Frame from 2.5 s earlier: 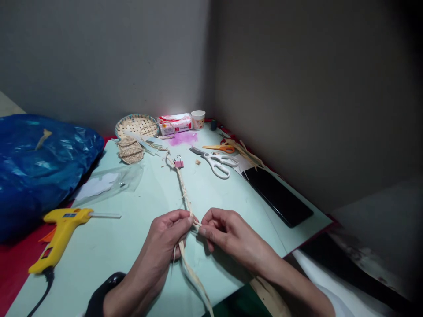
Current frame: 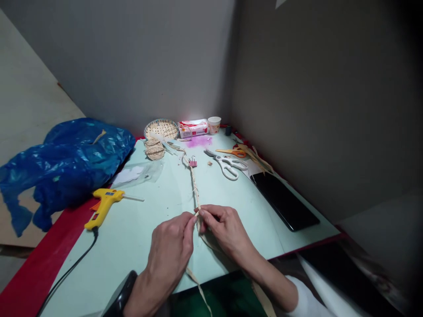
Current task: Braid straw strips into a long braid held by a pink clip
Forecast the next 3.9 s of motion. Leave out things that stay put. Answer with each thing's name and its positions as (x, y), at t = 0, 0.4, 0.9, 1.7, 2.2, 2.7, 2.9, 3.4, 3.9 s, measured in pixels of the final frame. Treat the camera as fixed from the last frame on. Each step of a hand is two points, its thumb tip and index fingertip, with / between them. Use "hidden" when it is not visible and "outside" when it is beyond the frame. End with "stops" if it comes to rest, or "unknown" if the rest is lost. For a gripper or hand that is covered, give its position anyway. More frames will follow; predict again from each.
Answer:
straw braid: (196, 195) (196, 195) (199, 190) (201, 190) (201, 189) (202, 187) (201, 187) (200, 190) (195, 191)
left hand: (197, 219)/(200, 229) (203, 235)/(208, 235) (207, 208)/(208, 213) (207, 204)/(203, 208) (201, 202)/(199, 204) (208, 206)/(203, 206) (209, 205)/(206, 208) (210, 209)/(205, 219) (207, 214)/(202, 221)
right hand: (202, 209)/(198, 227) (201, 206)/(193, 215) (205, 206)/(210, 223) (209, 214)/(205, 212) (210, 213)/(206, 207) (211, 210)/(209, 212) (212, 212)/(213, 219) (215, 217)/(210, 224) (215, 233)/(201, 227)

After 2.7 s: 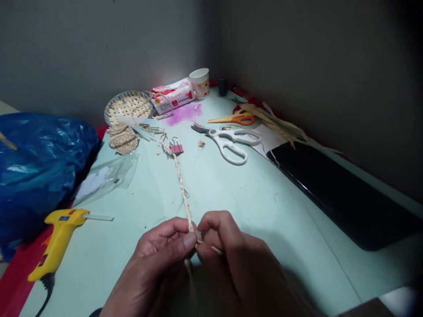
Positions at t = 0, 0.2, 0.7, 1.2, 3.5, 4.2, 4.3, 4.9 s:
straw braid: (184, 195) (184, 196) (180, 206) (172, 208) (167, 193) (163, 187) (164, 191) (169, 217)
left hand: (199, 234)/(193, 228) (199, 232)/(196, 234) (201, 242)/(196, 258) (198, 252)/(191, 263) (191, 249)/(188, 270) (192, 256)/(181, 272) (191, 258)/(181, 273) (192, 270)/(190, 279)
right hand: (204, 242)/(201, 247) (208, 243)/(210, 257) (212, 263)/(204, 276) (214, 314)/(188, 286) (165, 194)/(172, 206) (169, 184)/(171, 191) (169, 184)/(173, 190) (187, 258)/(190, 261)

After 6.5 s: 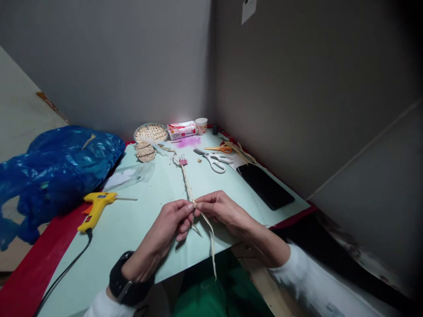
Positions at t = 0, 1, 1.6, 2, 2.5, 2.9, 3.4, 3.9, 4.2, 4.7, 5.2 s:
left hand: (197, 203)/(199, 212) (198, 207)/(191, 217) (196, 211)/(194, 216) (190, 213)/(188, 223) (198, 228)/(203, 226) (192, 207)/(195, 211) (200, 204)/(200, 212) (200, 205)/(195, 216) (198, 206)/(193, 218) (198, 207)/(196, 216) (194, 210)/(193, 214)
right hand: (196, 207)/(192, 216) (205, 226)/(197, 232) (194, 209)/(192, 214) (191, 209)/(189, 220) (189, 209)/(191, 220) (194, 206)/(193, 215) (202, 206)/(200, 202) (206, 209)/(204, 214) (201, 220)/(200, 229) (200, 231)/(193, 221) (192, 216)/(192, 220)

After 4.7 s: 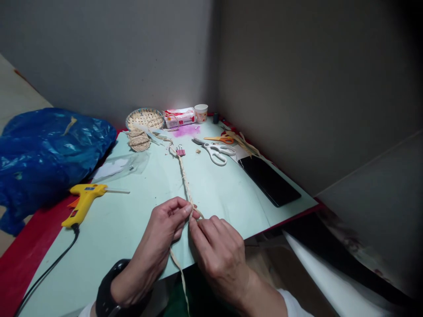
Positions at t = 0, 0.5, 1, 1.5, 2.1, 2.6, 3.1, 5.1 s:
left hand: (195, 204)/(193, 213) (192, 207)/(190, 211) (190, 208)/(189, 207) (187, 211)/(183, 202) (191, 236)/(200, 237) (197, 208)/(193, 214) (196, 203)/(191, 208) (189, 199)/(186, 213)
right hand: (197, 231)/(190, 219) (188, 214)/(188, 218) (193, 204)/(191, 211) (185, 208)/(191, 224) (183, 206)/(179, 215) (187, 205)/(187, 215) (195, 208)/(193, 204) (206, 180)/(213, 185)

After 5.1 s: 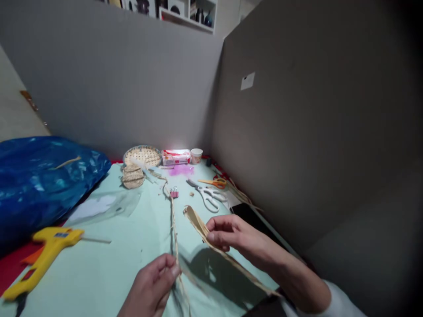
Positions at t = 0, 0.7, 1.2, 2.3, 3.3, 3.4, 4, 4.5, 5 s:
wide straw strip: (215, 245) (212, 291) (205, 291) (198, 292) (206, 306) (207, 307) (187, 315) (180, 311) (175, 313)
left hand: (184, 258)/(177, 276) (182, 263)/(180, 272) (185, 267)/(181, 274) (184, 268)/(182, 273) (185, 271)/(183, 275) (184, 274)/(183, 274) (182, 275)/(184, 280) (184, 268)/(182, 285) (181, 267)/(181, 282)
right hand: (207, 239)/(211, 244) (202, 264)/(206, 266) (193, 273)/(198, 279) (194, 274)/(205, 297) (182, 268)/(182, 274) (182, 269)/(182, 274) (178, 258)/(177, 261) (202, 204)/(199, 199) (212, 193)/(211, 187)

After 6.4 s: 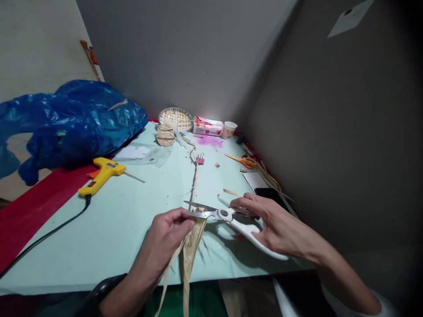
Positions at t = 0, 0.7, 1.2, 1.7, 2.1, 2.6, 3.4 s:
wide straw strip: (189, 255) (189, 255) (189, 252) (190, 248) (188, 255) (200, 255) (206, 265)
white-handled scissors: (235, 222) (242, 206) (233, 159) (231, 162) stops
left hand: (198, 218)/(203, 216) (199, 217)/(198, 227) (198, 216)/(195, 227) (198, 216)/(196, 228) (198, 215)/(195, 228) (199, 217)/(195, 227) (200, 219)/(198, 229)
right hand: (240, 228)/(231, 213) (244, 213)/(238, 207) (234, 166)/(239, 163) (186, 174)/(185, 175) (236, 207)/(234, 213) (197, 218)/(201, 226) (197, 221)/(206, 233)

